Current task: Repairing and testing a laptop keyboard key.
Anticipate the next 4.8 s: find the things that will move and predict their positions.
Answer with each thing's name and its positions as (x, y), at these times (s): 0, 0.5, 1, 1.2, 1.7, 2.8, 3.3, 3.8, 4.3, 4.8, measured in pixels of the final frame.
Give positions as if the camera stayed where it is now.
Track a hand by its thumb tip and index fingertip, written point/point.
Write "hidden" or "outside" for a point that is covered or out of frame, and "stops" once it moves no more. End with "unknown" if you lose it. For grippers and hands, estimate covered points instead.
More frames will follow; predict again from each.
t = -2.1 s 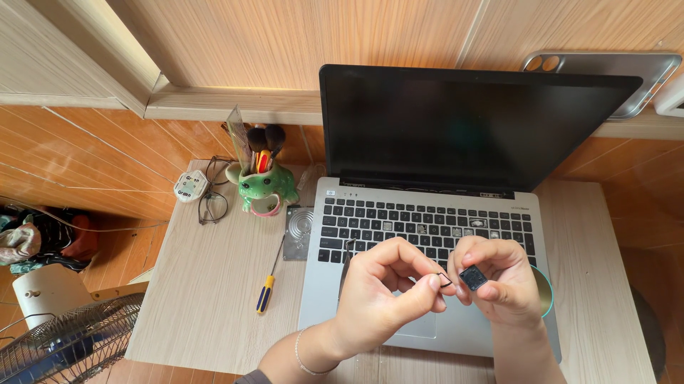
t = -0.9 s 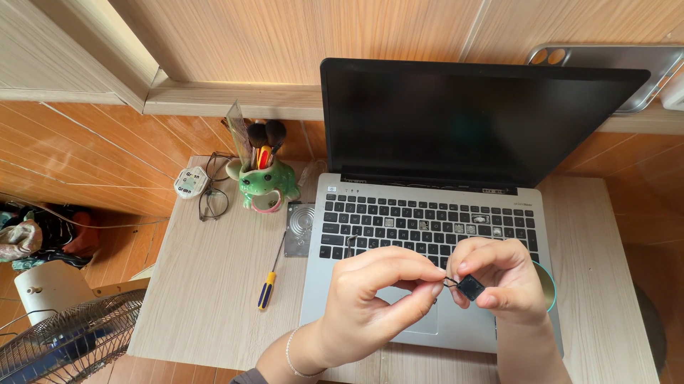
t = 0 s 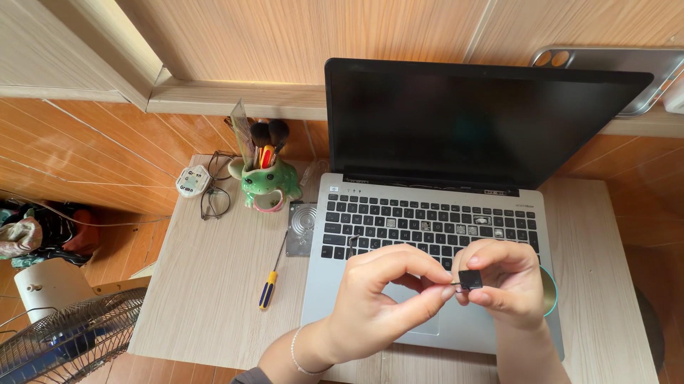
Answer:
black keycap: (470, 279) (468, 273) (467, 273) (465, 275) (459, 274) (481, 285) (481, 297) (476, 299) (474, 303) (495, 287)
left hand: (444, 292)/(443, 279) (446, 279)/(440, 273) (454, 288)/(446, 278) (449, 286)/(445, 276) (448, 282)/(440, 276) (473, 297)/(469, 280) (473, 303)/(460, 290) (473, 309)/(464, 294) (469, 311)/(461, 299) (476, 307)/(486, 287)
right hand: (478, 301)/(471, 270) (457, 285)/(481, 265) (455, 281)/(482, 267) (454, 284)/(481, 267) (463, 298)/(481, 272) (490, 292)/(490, 294) (484, 306)/(490, 306) (480, 307)/(488, 303) (472, 311)/(484, 307) (508, 294)/(504, 301)

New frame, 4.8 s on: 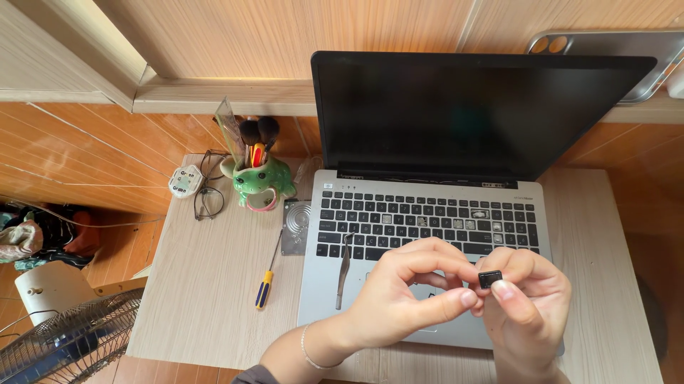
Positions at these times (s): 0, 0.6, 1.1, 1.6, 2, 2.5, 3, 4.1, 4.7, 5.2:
black keycap: (489, 278) (463, 282) (474, 267) (475, 280) (475, 280) (465, 271) hidden hidden (396, 209) (395, 208)
left hand: (468, 300)/(478, 279) (456, 294)/(446, 287) (454, 288)/(462, 250) (462, 298)/(470, 269) (461, 297)/(471, 268) (460, 290)/(463, 262) (449, 267)/(455, 244) (431, 244)/(437, 231) (337, 208)/(338, 200) (335, 209)/(335, 201)
right hand: (503, 285)/(499, 293) (470, 288)/(464, 289) (489, 270)/(471, 285) (493, 286)/(474, 297) (490, 295)/(471, 299) (485, 280)/(478, 302) (456, 259)/(444, 248) (448, 247)/(442, 233) (398, 207)/(399, 205) (400, 210)/(404, 207)

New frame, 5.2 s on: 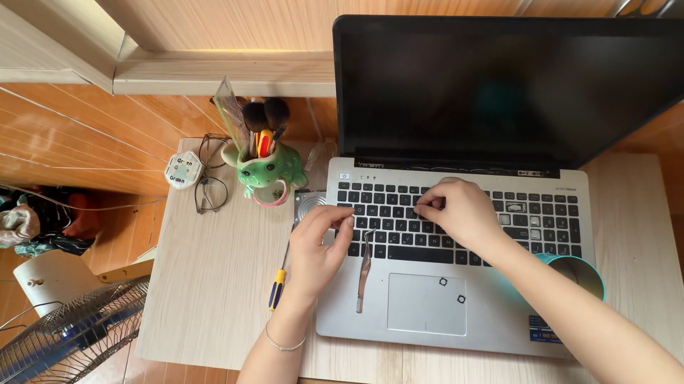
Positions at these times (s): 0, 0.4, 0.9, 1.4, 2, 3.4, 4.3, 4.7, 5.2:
left hand: (349, 219)/(350, 210) (350, 221)/(351, 211) (349, 224)/(350, 214) (347, 222)/(347, 213) (349, 223)/(350, 214) (348, 222)/(348, 215) (349, 225)/(350, 217) (360, 236)/(359, 225) (391, 248)/(381, 217)
right hand: (420, 215)/(424, 210) (437, 247)/(415, 220) (442, 232)/(415, 218) (440, 235)/(415, 220) (420, 240)/(421, 225) (439, 229)/(413, 216) (453, 250)/(442, 231) (393, 267)/(412, 222) (397, 259)/(415, 218)

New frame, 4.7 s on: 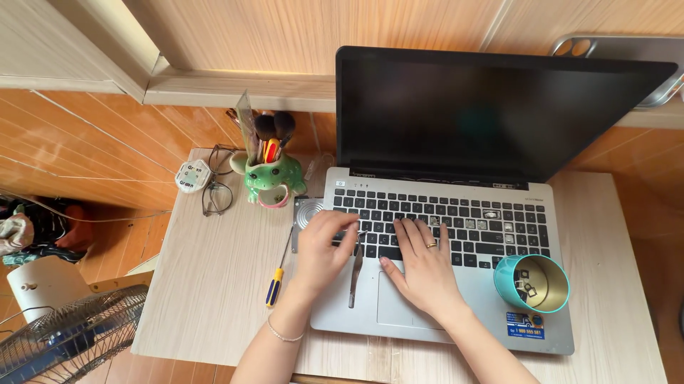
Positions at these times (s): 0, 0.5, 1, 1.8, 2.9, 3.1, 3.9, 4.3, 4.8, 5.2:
small black key hinge clip: hidden hidden hidden hidden (445, 289) (446, 292) (463, 275) (472, 266) (465, 267) hidden
left hand: (354, 227)/(354, 217) (382, 243)/(372, 216) (380, 240)/(373, 216) (377, 232)/(385, 209) (423, 287)/(423, 283) (426, 295)/(420, 289) (519, 285)/(531, 281) (449, 276)/(452, 265) (335, 289)/(335, 283) (343, 290)/(344, 285)
right hand: (383, 260)/(400, 220) (387, 254)/(403, 217) (387, 245)/(398, 217) (414, 246)/(409, 226) (443, 300)/(445, 284) (444, 300)/(444, 287) (440, 300)/(454, 278) (441, 302)/(443, 292) (448, 276)/(453, 261) (453, 270)/(456, 268)

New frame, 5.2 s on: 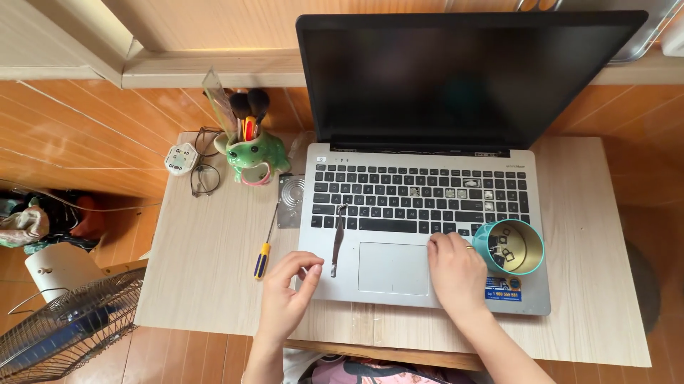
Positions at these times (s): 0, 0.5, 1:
curved metal tweezers: (338, 241) (334, 235) (278, 252)
left hand: (317, 267)/(319, 262) (337, 244)/(329, 228) (281, 260)/(273, 251)
right hand: (431, 243)/(434, 240) (429, 256)/(434, 255) (460, 260)/(463, 257)

